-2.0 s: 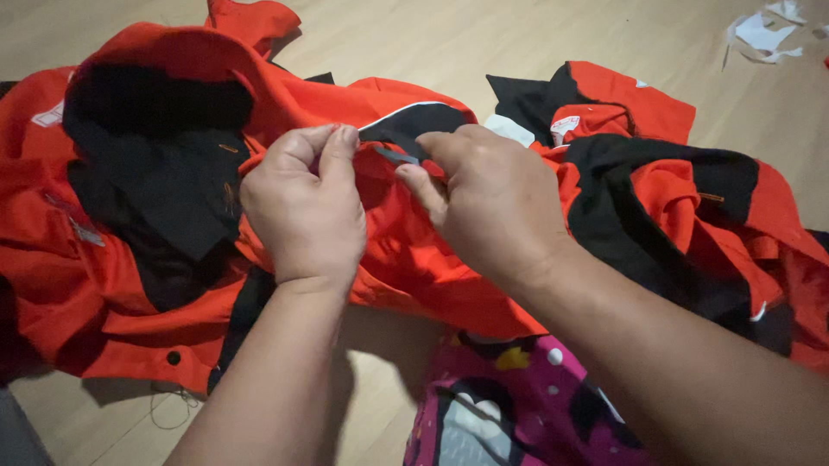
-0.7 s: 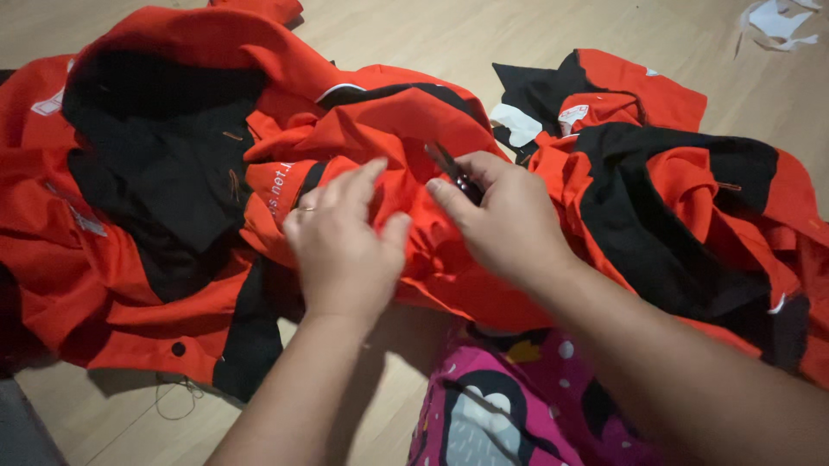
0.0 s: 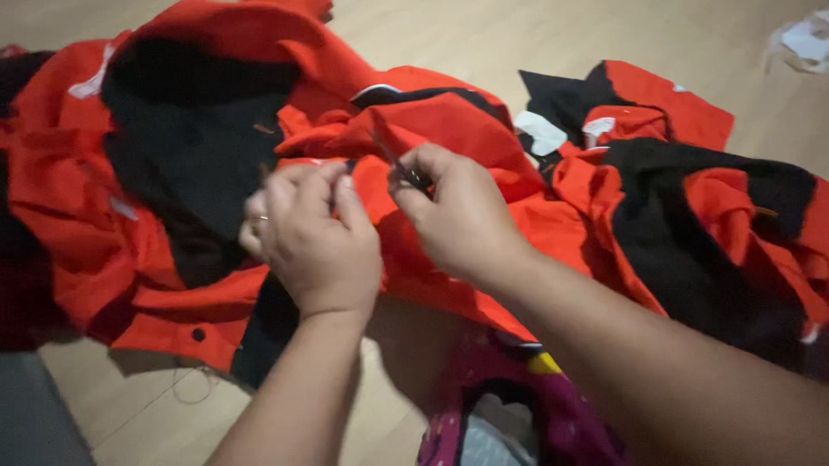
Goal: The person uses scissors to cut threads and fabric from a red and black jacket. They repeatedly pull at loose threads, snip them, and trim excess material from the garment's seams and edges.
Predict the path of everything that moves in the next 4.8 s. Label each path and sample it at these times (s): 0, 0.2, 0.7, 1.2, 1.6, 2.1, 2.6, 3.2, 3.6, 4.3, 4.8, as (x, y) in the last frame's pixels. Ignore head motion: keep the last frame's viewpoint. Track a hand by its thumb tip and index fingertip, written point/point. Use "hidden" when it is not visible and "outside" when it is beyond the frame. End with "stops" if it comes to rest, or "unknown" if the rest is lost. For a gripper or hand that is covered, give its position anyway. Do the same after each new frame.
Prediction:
black thread snips: (407, 168) (335, 155) (302, 150) (336, 109) (310, 112) (296, 151) (303, 157) (339, 128) (316, 208) (337, 132) (364, 145)
red and black jacket: (278, 201) (268, 195) (249, 193) (245, 177) (242, 175) (236, 180) (238, 186) (244, 189) (243, 189) (242, 191) (249, 193)
left hand: (344, 185)/(337, 169) (284, 180)/(251, 170) (289, 191)/(274, 179) (238, 135)/(253, 146) (236, 107)/(247, 118) (242, 107)/(248, 119) (227, 112)/(236, 121) (222, 142)/(238, 142) (277, 150)/(261, 152) (300, 152)/(275, 113) (342, 172)/(351, 150)
right hand: (396, 187)/(392, 188) (330, 175)/(329, 178) (285, 177)/(294, 166) (322, 135)/(322, 129) (318, 136)/(334, 133) (337, 158)/(350, 171) (303, 166)/(328, 162) (306, 138)/(326, 143) (303, 222)/(296, 215) (331, 140)/(351, 153) (360, 161)/(387, 173)

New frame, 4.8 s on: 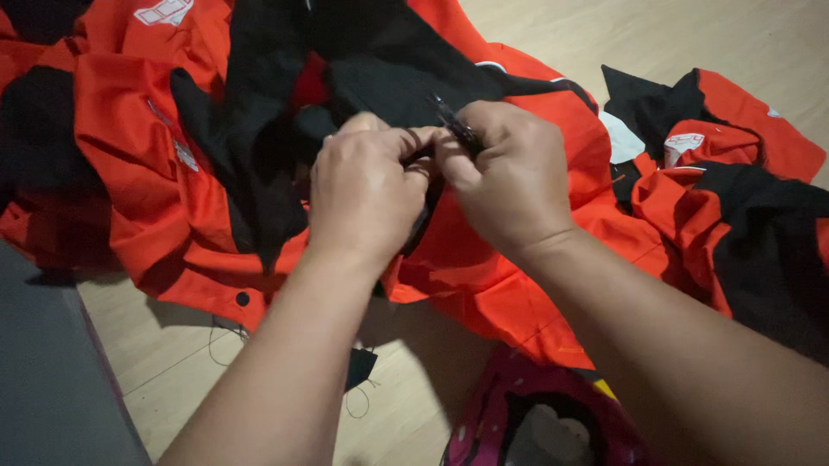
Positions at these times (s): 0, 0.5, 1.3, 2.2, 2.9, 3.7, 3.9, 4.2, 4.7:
black thread snips: (459, 127) (464, 145) (449, 156) (496, 133) (499, 89) (546, 104) (531, 129) (484, 153) (458, 138)
red and black jacket: (324, 162) (328, 165) (331, 166) (333, 169) (332, 173) (340, 168) stops
left hand: (425, 153)/(437, 129) (414, 146)/(423, 150) (416, 126)/(414, 140) (331, 141)/(261, 93) (429, 153)/(430, 158) (407, 98)/(414, 116) (412, 112)/(423, 130) (403, 112)/(414, 133) (412, 117)/(416, 137)
right hand: (448, 144)/(479, 162) (448, 144)/(446, 147) (467, 164)/(479, 175) (462, 160)/(483, 152) (428, 116)/(478, 117) (472, 124)/(514, 123) (490, 121)/(512, 119) (481, 160)/(495, 122) (459, 147)/(489, 157)

